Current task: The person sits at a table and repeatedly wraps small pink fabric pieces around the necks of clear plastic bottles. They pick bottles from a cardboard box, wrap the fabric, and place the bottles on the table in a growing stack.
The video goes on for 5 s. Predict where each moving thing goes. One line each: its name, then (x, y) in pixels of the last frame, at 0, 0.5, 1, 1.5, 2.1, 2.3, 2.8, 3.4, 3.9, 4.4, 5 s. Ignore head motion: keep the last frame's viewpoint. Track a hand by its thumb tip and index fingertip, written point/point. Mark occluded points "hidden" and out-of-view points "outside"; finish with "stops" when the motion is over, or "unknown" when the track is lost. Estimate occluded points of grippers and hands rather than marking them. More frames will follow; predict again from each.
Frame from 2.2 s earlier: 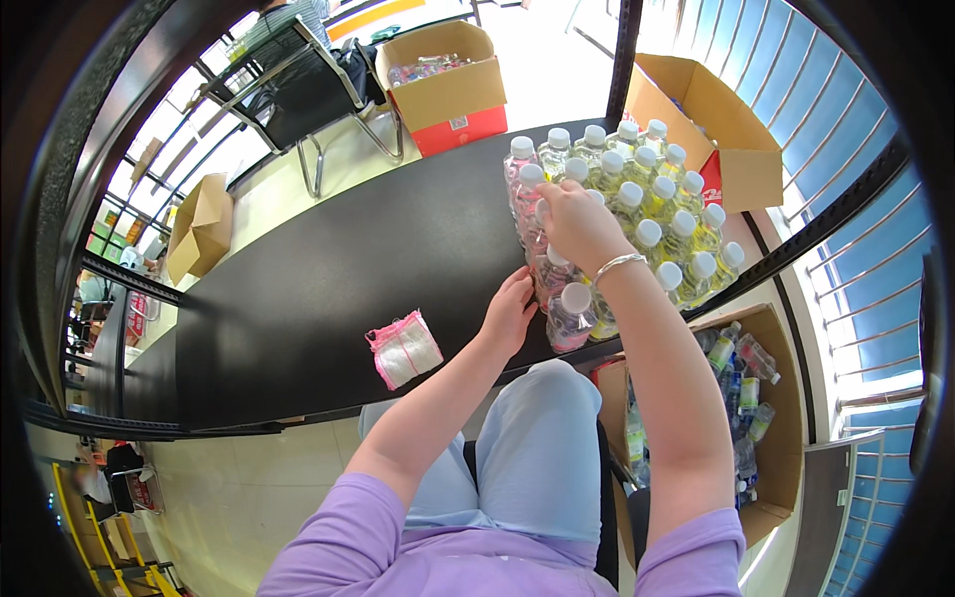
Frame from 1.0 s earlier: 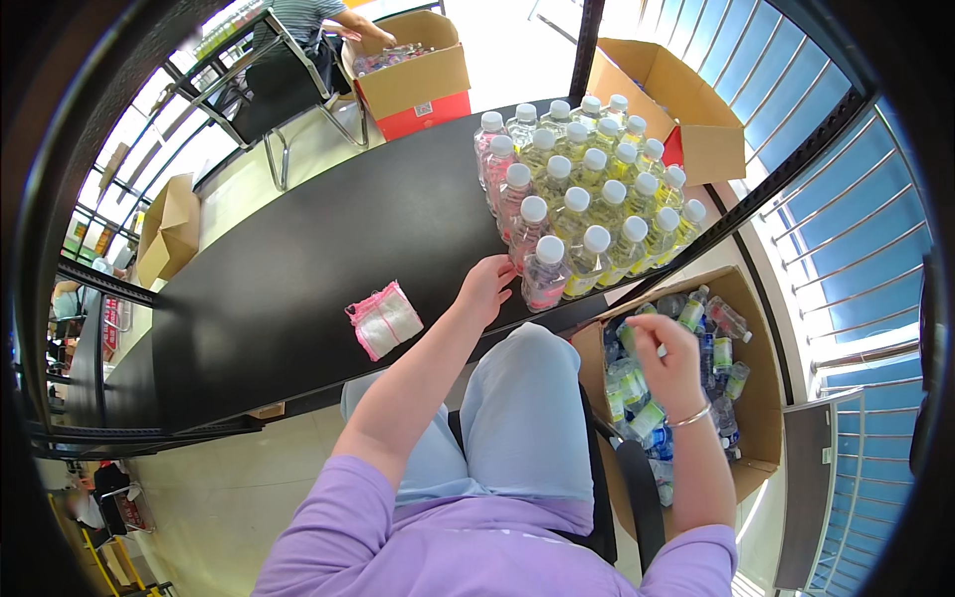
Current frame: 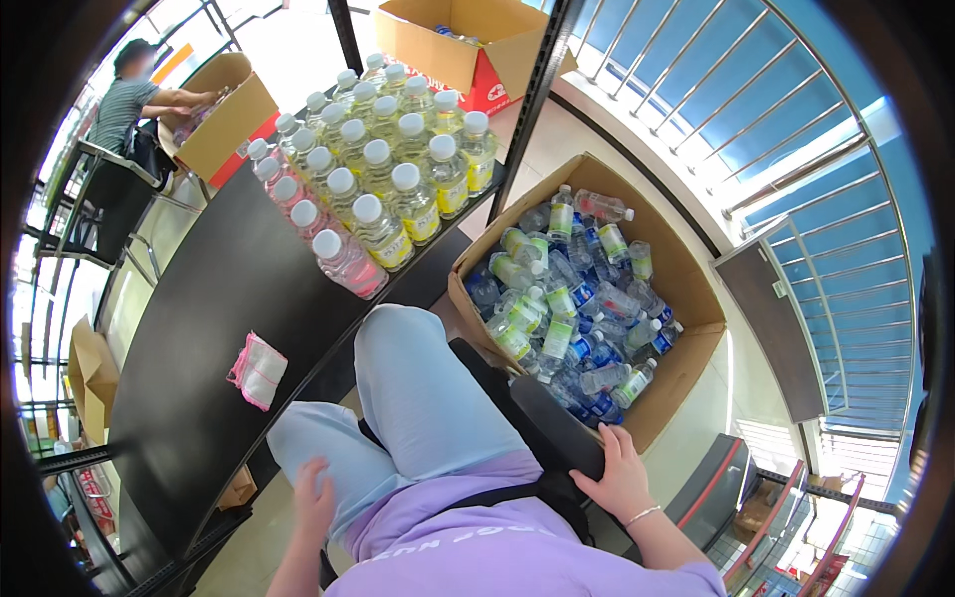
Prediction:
white cloth with pink trim: (258, 370) (258, 370) (258, 370) (258, 370) (372, 367) (433, 343) (625, 349) (604, 367) (579, 341) (581, 312) (584, 279)
clear bottle with pink label and white cap: (604, 378) (604, 378) (604, 378) (604, 378) (604, 378) (604, 378) (604, 378) (574, 380) (550, 346) (525, 325) (547, 305)
left hand: (332, 483)/(328, 468) (336, 552)/(323, 543) (340, 550)/(327, 541) (295, 464)/(261, 442) (361, 388)/(366, 370) (440, 337)/(452, 317) (505, 348)/(504, 342) (505, 357)/(499, 354) (537, 348)/(531, 347) (535, 323)/(525, 315) (555, 327)/(539, 289)
right hand: (574, 470)/(601, 423) (577, 468)/(598, 440) (602, 386)/(598, 396) (543, 337)/(540, 334) (448, 373)/(431, 338) (465, 341)/(460, 310) (615, 366)/(624, 358) (582, 369)/(606, 376) (552, 368)/(566, 341) (574, 331)/(573, 325) (551, 313)/(556, 278)

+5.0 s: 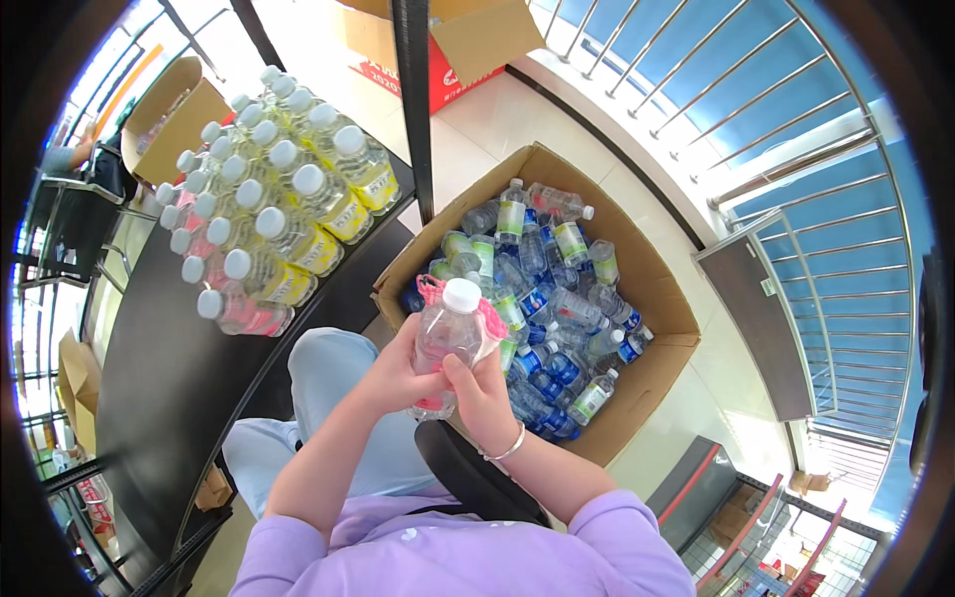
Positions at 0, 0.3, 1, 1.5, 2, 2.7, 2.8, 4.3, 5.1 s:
white cloth with pink trim: (486, 321) (428, 373) (281, 538) (253, 553) (276, 594) outside outside (293, 584) (272, 548)
clear bottle with pink label and white cap: (445, 349) (385, 407) (271, 578) outside outside outside outside outside outside
left hand: (457, 373)/(446, 322) (416, 421)/(395, 354) (308, 569)/(264, 500) outside/(287, 564) outside/(317, 576) outside/(363, 596) outside/(348, 582) outside/(280, 574) (332, 592)/(284, 573)
right hand: (447, 360)/(462, 313) (395, 413)/(406, 346) (305, 551)/(275, 491) (286, 575)/(241, 534) outside/(263, 589) outside outside (315, 591)/(274, 565) (298, 562)/(258, 529)

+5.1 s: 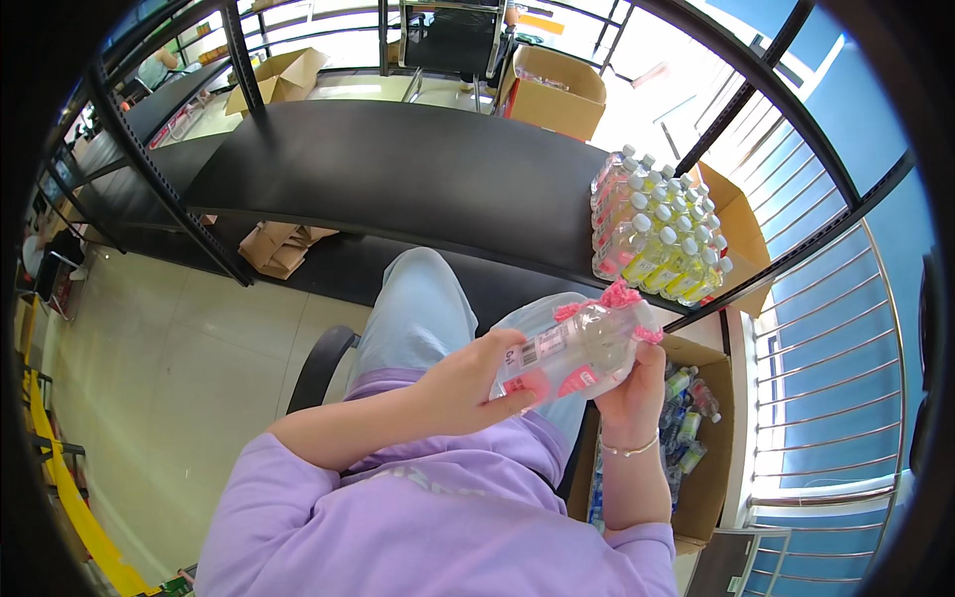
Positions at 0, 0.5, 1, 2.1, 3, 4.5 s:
white cloth with pink trim: (624, 316) (614, 310) (619, 304) (560, 325) (614, 364) (543, 400)
clear bottle with pink label and white cap: (571, 354) (569, 374) (572, 353) (572, 366) (574, 359) (490, 380)
left hand: (530, 403)/(518, 343) (520, 378)/(537, 375) (532, 413)/(517, 336) (542, 438)/(532, 354) (544, 450)/(538, 354) (450, 273)/(482, 284)
right hand: (641, 340)/(615, 301) (644, 344)/(608, 307) (645, 327)/(622, 298) (626, 335)/(582, 318) (639, 350)/(600, 318) (542, 393)/(483, 389)

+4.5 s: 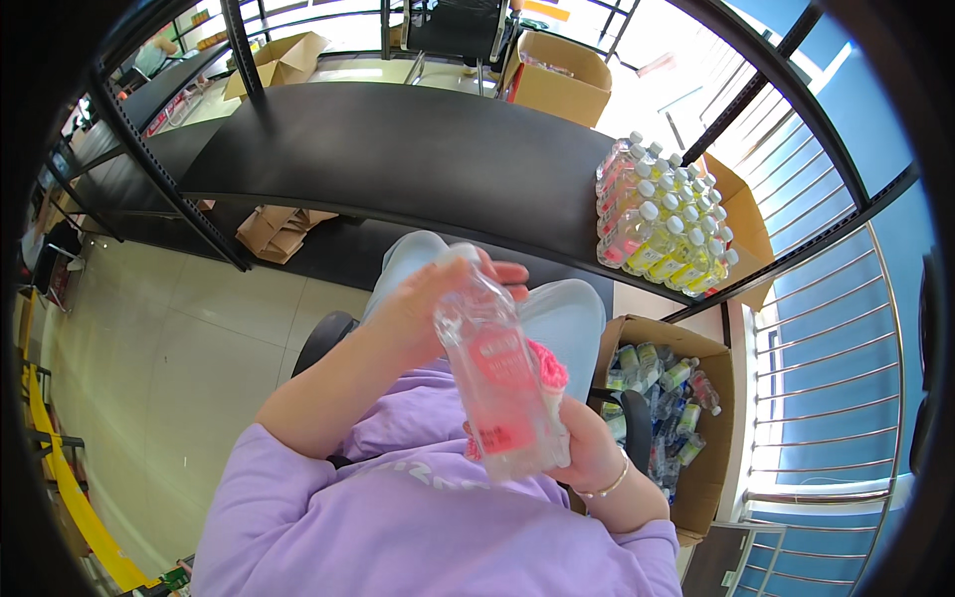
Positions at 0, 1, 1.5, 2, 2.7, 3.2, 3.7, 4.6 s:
white cloth with pink trim: (549, 391) (511, 374) (543, 355) (535, 344) (539, 409) (539, 409) (542, 413) (569, 424)
clear bottle with pink label and white cap: (495, 370) (489, 342) (463, 298) (457, 296) (513, 330) (520, 330) (525, 339) (533, 374)
left hand: (455, 257)/(488, 269) (508, 316)/(494, 295) (406, 220)/(410, 227) (412, 228)/(413, 227) (481, 335)/(500, 244) (494, 374)/(507, 251) (493, 373)/(511, 263) (498, 356)/(512, 275)
right hand: (549, 384)/(488, 379) (491, 409)/(538, 331) (512, 385)/(547, 321) (505, 385)/(531, 322) (513, 416)/(512, 347) (509, 426)/(523, 345) (508, 430)/(520, 346) (555, 444)/(497, 388)

